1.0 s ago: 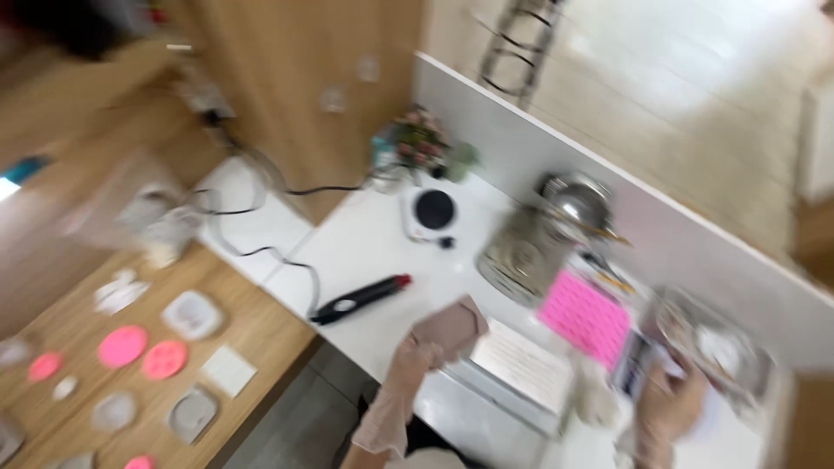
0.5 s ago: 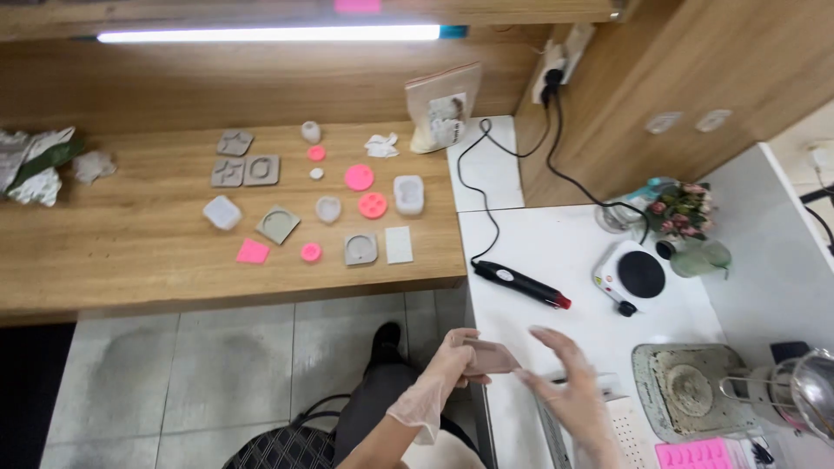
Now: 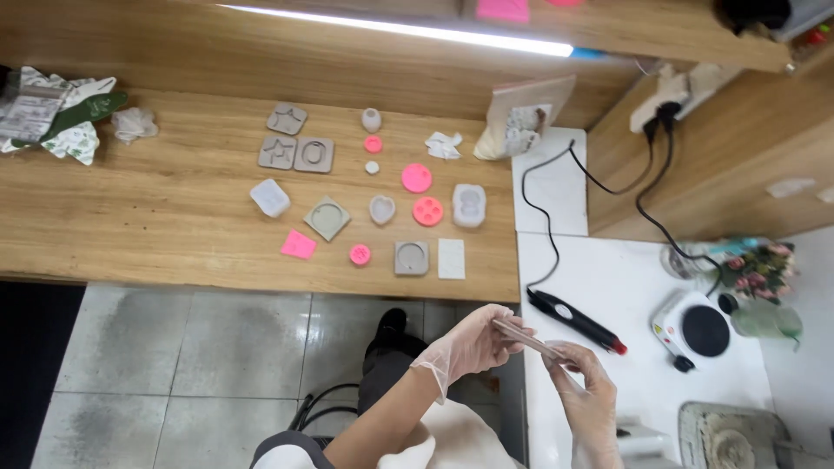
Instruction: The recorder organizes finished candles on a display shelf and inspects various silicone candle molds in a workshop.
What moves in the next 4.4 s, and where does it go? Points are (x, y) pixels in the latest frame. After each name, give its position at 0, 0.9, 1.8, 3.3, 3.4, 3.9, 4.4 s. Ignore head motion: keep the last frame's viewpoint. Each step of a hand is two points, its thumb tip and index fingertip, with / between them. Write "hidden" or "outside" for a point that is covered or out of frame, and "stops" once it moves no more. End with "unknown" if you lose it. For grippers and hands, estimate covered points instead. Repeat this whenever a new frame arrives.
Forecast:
mauve tag-shaped silicone mold: (528, 340) (482, 274) (476, 259) stops
gray-beige square mold with round cavity: (327, 219) (330, 235) (431, 239) (613, 467) outside (624, 456) (582, 409)
left hand: (503, 317)/(517, 323) (327, 233)/(295, 209) (412, 205)/(414, 202) outside outside (650, 458)/(626, 443) (590, 402)/(578, 402)
right hand: (549, 367)/(553, 351) (479, 283)/(482, 278) (470, 236)/(469, 225) outside outside outside (596, 435)/(580, 440)

